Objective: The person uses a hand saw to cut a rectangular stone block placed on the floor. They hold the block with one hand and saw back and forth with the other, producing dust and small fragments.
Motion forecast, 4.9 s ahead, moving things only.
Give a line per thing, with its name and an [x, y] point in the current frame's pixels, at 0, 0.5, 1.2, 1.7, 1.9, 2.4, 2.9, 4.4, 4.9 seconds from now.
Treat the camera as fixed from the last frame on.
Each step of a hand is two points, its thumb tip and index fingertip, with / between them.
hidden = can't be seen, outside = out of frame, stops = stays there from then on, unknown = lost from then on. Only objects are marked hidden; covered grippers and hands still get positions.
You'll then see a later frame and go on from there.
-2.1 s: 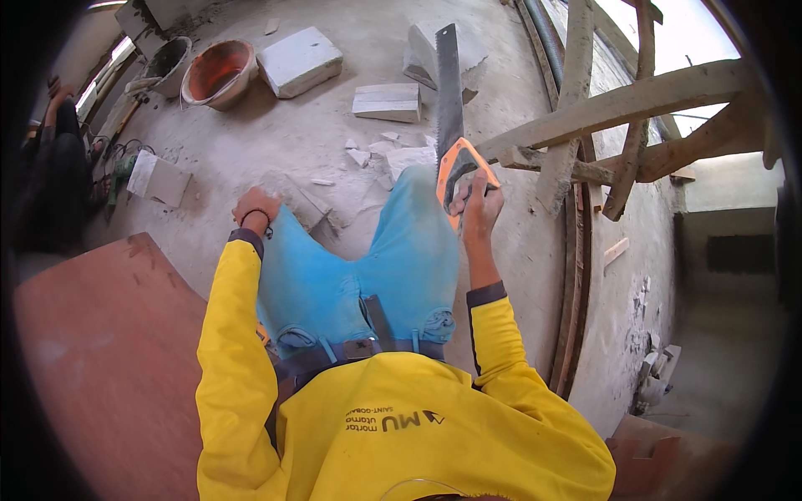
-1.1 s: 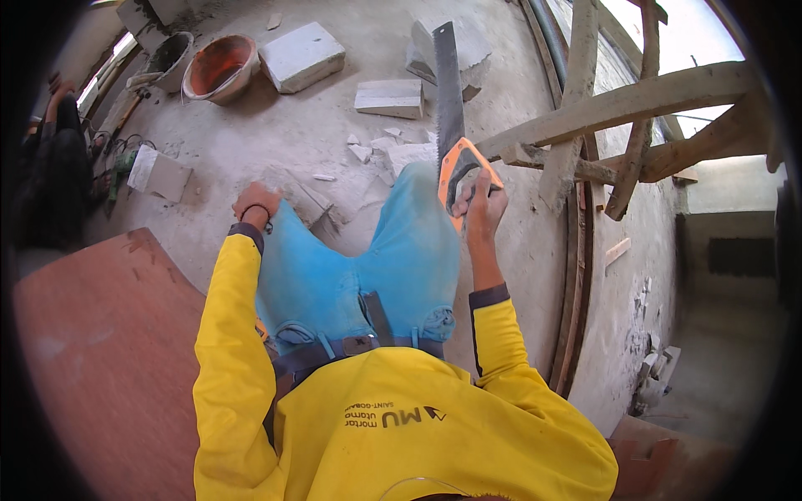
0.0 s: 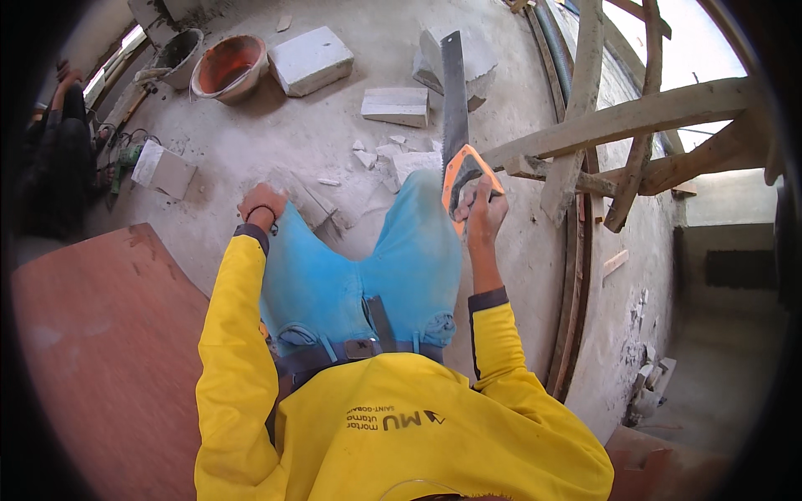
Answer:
hand saw with orange and black handle: [455, 130] [458, 137] [457, 135] [461, 137] [460, 151] [462, 177] [455, 162] [467, 159] [472, 138]
right hand: [487, 175]/[472, 189] [491, 177]/[478, 197] [488, 188]/[475, 209] [495, 183]/[480, 203] [494, 205]/[480, 226] [499, 245]/[481, 266] [497, 219]/[479, 239] [506, 220]/[484, 236] [494, 202]/[476, 220]

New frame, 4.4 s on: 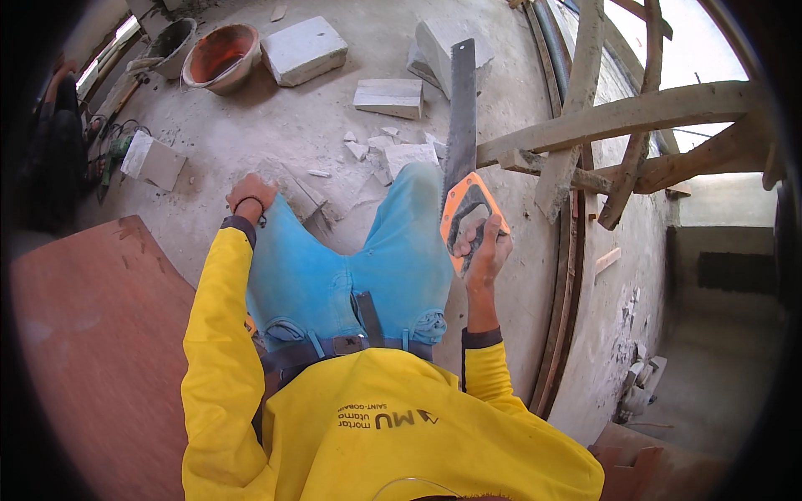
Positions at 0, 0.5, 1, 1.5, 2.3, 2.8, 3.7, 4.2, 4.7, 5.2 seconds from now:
hand saw with orange and black handle: [461, 152] [466, 130] [472, 155] [468, 150] [461, 139] [464, 156] [461, 147] [457, 152] [454, 156] [453, 160]
right hand: [499, 215]/[476, 230] [487, 195]/[469, 214] [498, 226]/[472, 240] [490, 222]/[465, 235] [487, 206]/[465, 221] [493, 224]/[470, 241] [491, 212]/[467, 228] [489, 221]/[467, 238] [491, 224]/[469, 239] [491, 226]/[470, 230]

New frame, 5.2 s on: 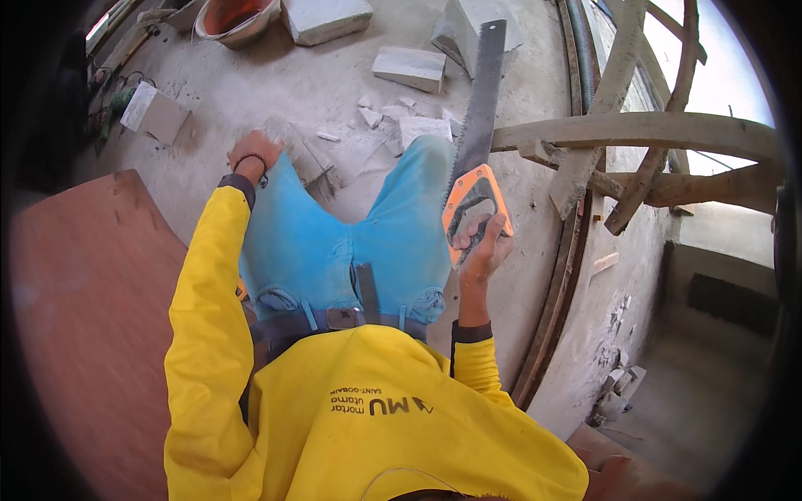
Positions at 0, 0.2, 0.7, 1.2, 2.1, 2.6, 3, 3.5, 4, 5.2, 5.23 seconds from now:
hand saw with orange and black handle: [475, 140] [473, 136] [471, 143] [471, 151] [469, 153] [474, 155] [476, 158] [477, 140] [475, 139] [478, 128] [477, 128]
right hand: [505, 214]/[482, 214] [505, 204]/[484, 206] [507, 206]/[486, 223] [496, 228]/[479, 240] [494, 232]/[480, 239] [491, 242]/[477, 244] [490, 245]/[476, 249] [488, 223]/[476, 228] [501, 214]/[490, 202] [499, 198]/[485, 204] [499, 200]/[485, 204]

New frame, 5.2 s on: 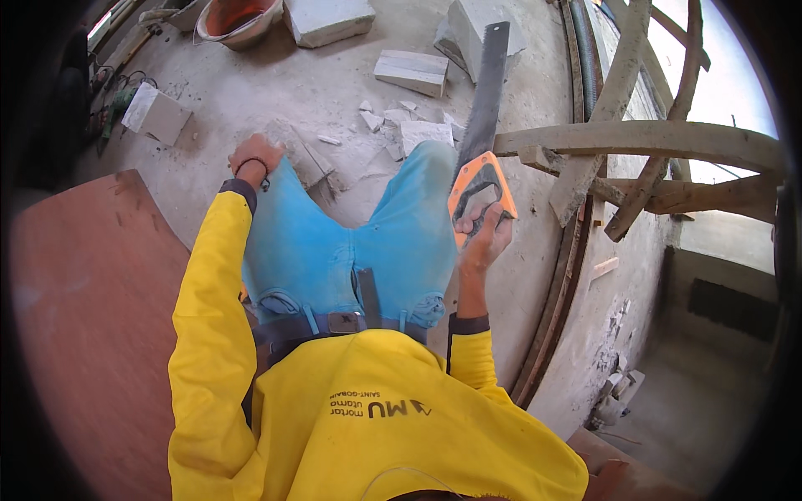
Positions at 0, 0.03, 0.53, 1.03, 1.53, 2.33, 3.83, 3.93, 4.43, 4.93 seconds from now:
hand saw with orange and black handle: [479, 133] [478, 133] [478, 164] [476, 154] [493, 148] [479, 147] [478, 101] [477, 97] [477, 87] [486, 94]
right hand: [499, 203]/[485, 208] [499, 205]/[485, 209] [496, 249]/[488, 234] [497, 239]/[482, 242] [508, 227]/[501, 209] [497, 227]/[485, 225] [513, 153]/[498, 160] [514, 149]/[498, 154] [518, 137]/[500, 144] [520, 152]/[505, 157]

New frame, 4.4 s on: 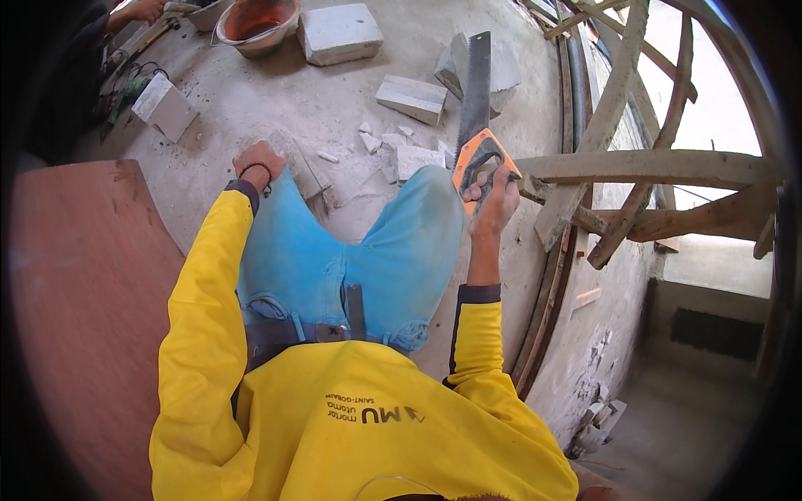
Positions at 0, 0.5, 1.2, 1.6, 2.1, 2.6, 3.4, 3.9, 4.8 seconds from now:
hand saw with orange and black handle: [474, 118] [481, 124] [478, 147] [486, 126] [484, 137] [478, 158] [482, 119] [480, 134] [480, 120]
right hand: [508, 166]/[491, 172] [509, 180]/[495, 184] [509, 212]/[497, 199] [522, 188]/[505, 179] [519, 203]/[505, 191] [509, 238]/[497, 222] [523, 178]/[508, 167] [520, 197]/[505, 185] [522, 174]/[507, 166]

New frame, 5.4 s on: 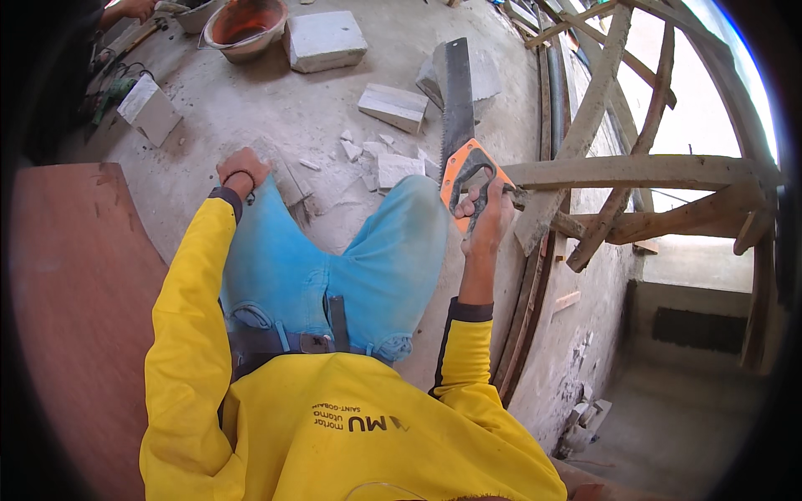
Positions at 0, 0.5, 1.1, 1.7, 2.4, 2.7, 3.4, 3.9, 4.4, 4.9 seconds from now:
hand saw with orange and black handle: [457, 125] [460, 125] [459, 125] [461, 127] [461, 139] [463, 149] [463, 173] [462, 187] [468, 151] [466, 169]
right hand: [501, 178]/[486, 169] [502, 174]/[487, 167] [502, 173]/[486, 166] [501, 177]/[488, 170] [503, 195]/[486, 185] [501, 213]/[487, 200] [493, 252]/[481, 235] [490, 268]/[479, 250] [502, 220]/[487, 205] [499, 244]/[484, 228]

